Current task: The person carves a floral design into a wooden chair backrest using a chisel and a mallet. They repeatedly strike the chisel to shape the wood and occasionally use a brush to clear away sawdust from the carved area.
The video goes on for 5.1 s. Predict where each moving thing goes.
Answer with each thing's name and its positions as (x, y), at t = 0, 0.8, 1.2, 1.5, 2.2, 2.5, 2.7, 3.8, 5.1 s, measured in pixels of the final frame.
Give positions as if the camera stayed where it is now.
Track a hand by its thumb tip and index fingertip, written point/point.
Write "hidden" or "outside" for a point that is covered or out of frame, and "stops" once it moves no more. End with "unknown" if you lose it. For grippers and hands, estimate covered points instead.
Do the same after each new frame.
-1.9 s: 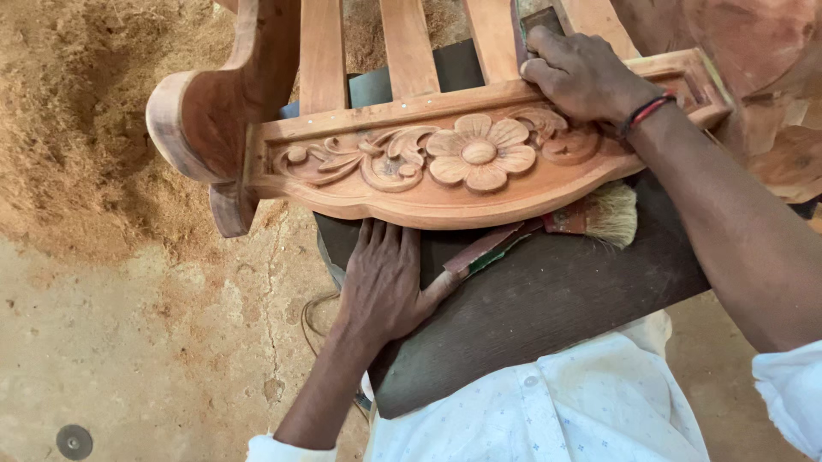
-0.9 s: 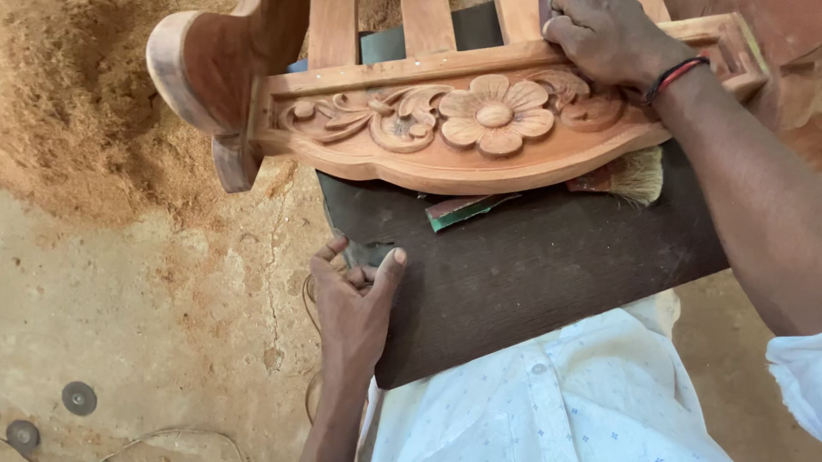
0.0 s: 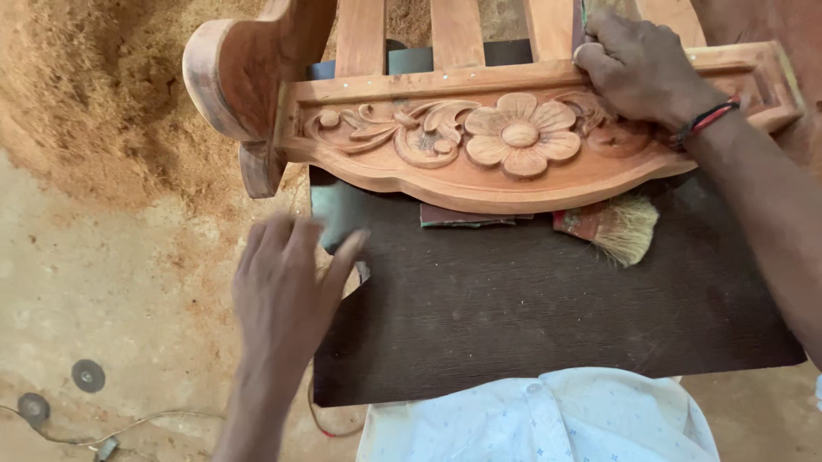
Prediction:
carved wooden chair: (519, 121) (507, 145) stops
narrow folded sandpaper strip: (581, 26) outside outside (747, 0) (705, 14) (693, 28) (709, 37) (704, 84) hidden
flat metal file: hidden hidden hidden hidden hidden outside (479, 34) (503, 31) (780, 61)
left hand: (368, 235)/(323, 217) outside/(513, 8) outside outside/(498, 15) outside outside (520, 11)/(493, 28) outside/(535, 16) outside/(498, 30)
right hand: (588, 51)/(593, 51) outside/(650, 2) (757, 44)/(742, 56) (716, 50)/(707, 56) (687, 64)/(690, 76) (682, 73)/(689, 87) (697, 89)/(700, 96) (683, 130)/(677, 122) (736, 113)/(736, 103)

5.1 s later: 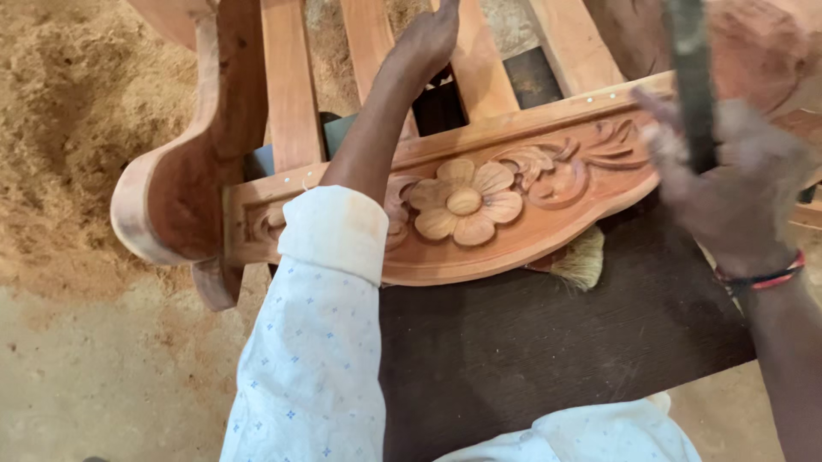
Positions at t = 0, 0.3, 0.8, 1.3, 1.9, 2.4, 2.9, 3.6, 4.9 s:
carved wooden chair: (462, 186) (454, 193) (445, 177) (441, 158) (450, 158) (451, 154) (453, 158) (452, 163) (459, 167)
narrow folded sandpaper strip: hidden hidden hidden hidden (575, 200) (515, 241) (458, 278) (516, 251) (574, 248)
wide folded sandpaper: hidden hidden hidden (428, 263) (428, 263) (428, 263) (428, 263) (488, 271) (595, 275)
red-handled paintbrush: (563, 261) (563, 261) (563, 261) (563, 261) (563, 261) (563, 261) (563, 261) (642, 309) (675, 386)
flat metal file: (691, 77) (723, 114) hidden hidden (548, 281) (471, 263) (476, 298) (526, 311) (577, 273)
left hand: (445, 6)/(435, 59) outside/(439, 35) (442, 3)/(438, 41) (457, 8)/(430, 61) (466, 12)/(439, 66) (469, 7)/(435, 63) (471, 15)/(437, 58) (467, 18)/(435, 33) (485, 42)/(440, 58)
right hand: (661, 131)/(661, 120) (761, 52)/(761, 49) unknown

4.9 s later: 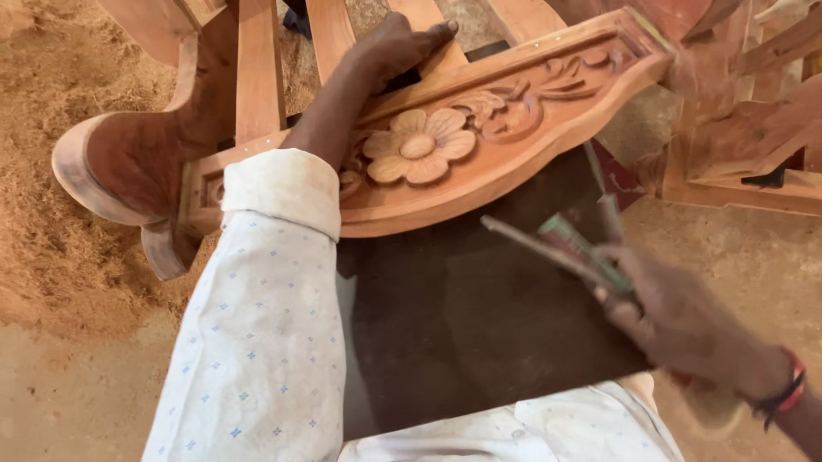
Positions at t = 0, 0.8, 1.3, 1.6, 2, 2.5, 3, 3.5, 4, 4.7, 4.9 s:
carved wooden chair: (416, 132) (418, 116) (425, 127) (428, 135) (428, 140) (427, 117) (433, 130) (419, 135) (418, 130) (426, 140) (426, 140)
dark laminate board: (462, 280) (462, 280) (462, 280) (462, 280) (462, 280) (438, 291) (465, 297) (452, 281) stops
narrow folded sandpaper strip: (565, 234) (520, 23) hidden hidden hidden hidden (481, 51) (469, 74) (463, 77) (467, 67) (470, 65)
wide folded sandpaper: (588, 259) (493, 71) (449, 56) (449, 76) (449, 90) (452, 89) (454, 87) (442, 110) (434, 116) (417, 89) (436, 97)
red-handled paintbrush: (694, 382) (606, 212) (537, 168) (537, 178) (548, 182) (570, 151) (559, 169) (533, 173) (532, 172) (505, 175) (508, 179)
flat metal file: (572, 263) (488, 64) (465, 54) (466, 71) (464, 83) (466, 82) (469, 81) (456, 106) (451, 111) (455, 106) (457, 104)
left hand: (455, 26)/(416, 53) (462, 37)/(424, 2) (456, 62)/(436, 46) (432, 74)/(420, 57) (528, 347)/(540, 289) (539, 369)/(549, 338) (586, 449)/(571, 420) (458, 145)/(455, 150) (425, 128)/(419, 138) (437, 69)/(413, 69) (438, 79)/(452, 91)
right hand: (604, 303)/(596, 253) (527, 115)/(536, 102) (473, 81)/(499, 60) (480, 93)/(502, 84) (484, 100)/(501, 92) (477, 90)/(495, 93) (487, 101)/(507, 84) (478, 133)/(491, 109) (473, 130)/(481, 117) (459, 130)/(459, 105) (461, 128)/(464, 109)

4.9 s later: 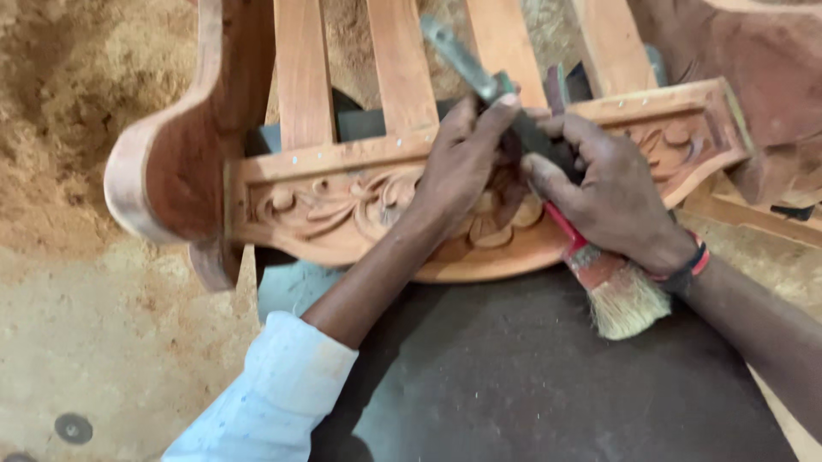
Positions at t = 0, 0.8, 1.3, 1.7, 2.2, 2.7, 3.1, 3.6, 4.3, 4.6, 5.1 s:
carved wooden chair: (485, 173) (479, 181) (482, 175) (481, 183) (482, 186) (484, 185) (482, 191) (483, 196) (474, 180) stops
narrow folded sandpaper strip: (557, 90) (453, 278) (452, 322) (467, 346) (482, 353) (462, 325) (536, 329) (555, 164) (546, 103) (548, 112) (525, 134)
wide folded sandpaper: (509, 122) (420, 321) (428, 337) (406, 302) stops
red-handled paintbrush: (596, 267) (570, 343) (573, 318) (554, 319) (542, 314) (532, 294) stops
flat metal file: (524, 126) (449, 323) (468, 342) (478, 345) (473, 345) (462, 329) (505, 349) (487, 302) stops
left hand: (514, 98)/(519, 104) (394, 159)/(372, 128) (410, 171)/(372, 134) (415, 175)/(373, 141) (424, 178)/(384, 149) (424, 172)/(382, 142) (424, 176)/(379, 140) (425, 174)/(384, 109) (457, 144)/(433, 102) (455, 140)/(434, 100) (456, 134)/(430, 104)
right hand: (530, 164)/(534, 137) (484, 324)/(467, 296) (512, 344)/(494, 327) (519, 346)/(477, 332) (519, 353)/(467, 332) (500, 323)/(454, 317) (544, 354)/(508, 334) (576, 218)/(555, 217) (555, 109)/(536, 121) (557, 115)/(540, 118) (531, 132)/(530, 129)

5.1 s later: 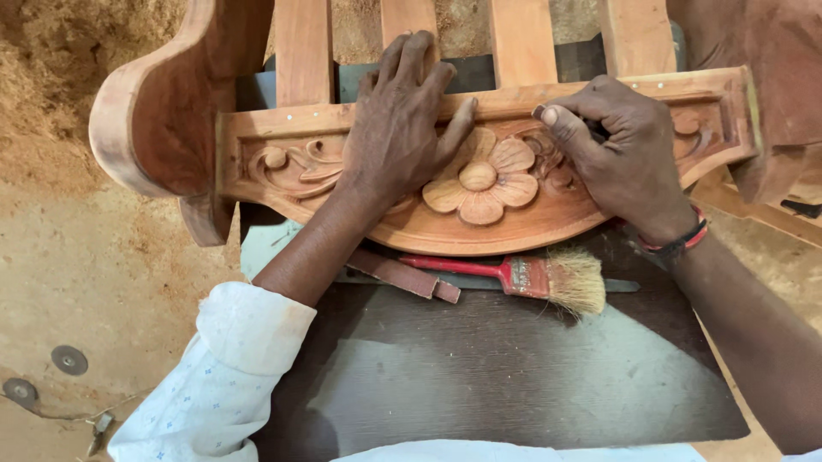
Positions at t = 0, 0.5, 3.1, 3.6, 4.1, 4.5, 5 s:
narrow folded sandpaper strip: (543, 115) (534, 117) (497, 173) (502, 190) (497, 130) (520, 110) (514, 81)
left hand: (469, 108)/(444, 73) (453, 80)/(442, 64) unknown
right hand: (550, 114)/(550, 110) (540, 117)/(541, 114) (478, 121)/(484, 135) (479, 121)/(486, 136) (489, 78)/(488, 92) (527, 53)/(524, 67) (529, 70)/(521, 58)

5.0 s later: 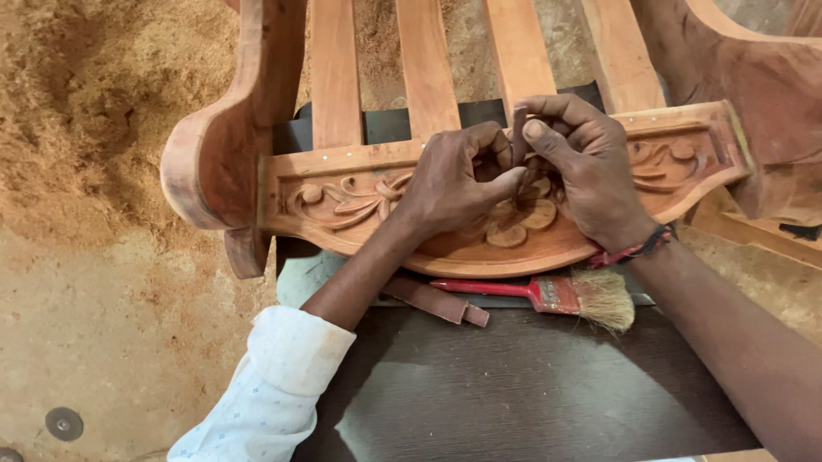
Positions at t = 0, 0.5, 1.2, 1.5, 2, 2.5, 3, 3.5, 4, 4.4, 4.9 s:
narrow folded sandpaper strip: (519, 136) (526, 137) (538, 139) (537, 131) (541, 121) (542, 121) (542, 114) (511, 118) (498, 124) (487, 131) (471, 146)
left hand: (524, 175)/(504, 170) (508, 134)/(531, 116) (527, 168)/(546, 139) (519, 171)/(537, 156) (514, 157)/(521, 138) (513, 144)/(529, 119) (509, 134)/(513, 111) (482, 102)/(490, 101) (487, 105)/(486, 89) (466, 119)/(456, 94) (402, 172)/(382, 134)
right hand: (531, 128)/(523, 118) (558, 109)/(551, 100) (557, 110)/(555, 103) (558, 114)/(558, 81) (558, 105)/(561, 76) (562, 99)/(571, 81) (562, 104)/(572, 82) (541, 122)/(551, 102) (509, 150)/(507, 142) (504, 170)/(499, 162) (499, 173)/(507, 173)

